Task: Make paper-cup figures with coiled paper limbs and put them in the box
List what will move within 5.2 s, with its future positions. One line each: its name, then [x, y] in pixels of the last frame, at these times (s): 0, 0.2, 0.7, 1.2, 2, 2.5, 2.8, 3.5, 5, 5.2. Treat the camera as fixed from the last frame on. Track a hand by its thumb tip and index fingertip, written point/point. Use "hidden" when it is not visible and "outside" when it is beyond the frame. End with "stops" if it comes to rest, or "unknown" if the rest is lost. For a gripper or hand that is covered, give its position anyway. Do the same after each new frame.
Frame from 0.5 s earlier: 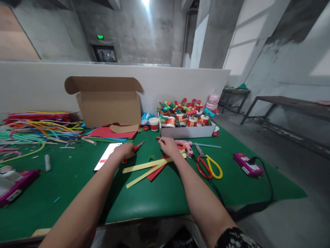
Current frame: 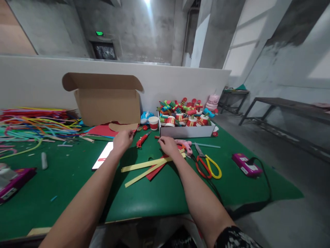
green paper sheet: [102, 138] [102, 138] [102, 138] [102, 138] [115, 139] [123, 139] stops
left hand: [133, 134]/[134, 135] [128, 140]/[130, 140] [136, 139]/[138, 135] [121, 135]/[122, 134] unknown

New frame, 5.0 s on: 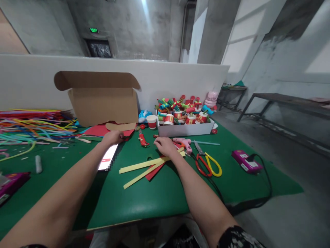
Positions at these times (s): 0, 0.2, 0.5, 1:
green paper sheet: [123, 138] [121, 137] [125, 131] [121, 124]
left hand: [123, 139]/[123, 138] [122, 136]/[121, 136] [121, 130]/[122, 129] [120, 118]/[118, 117]

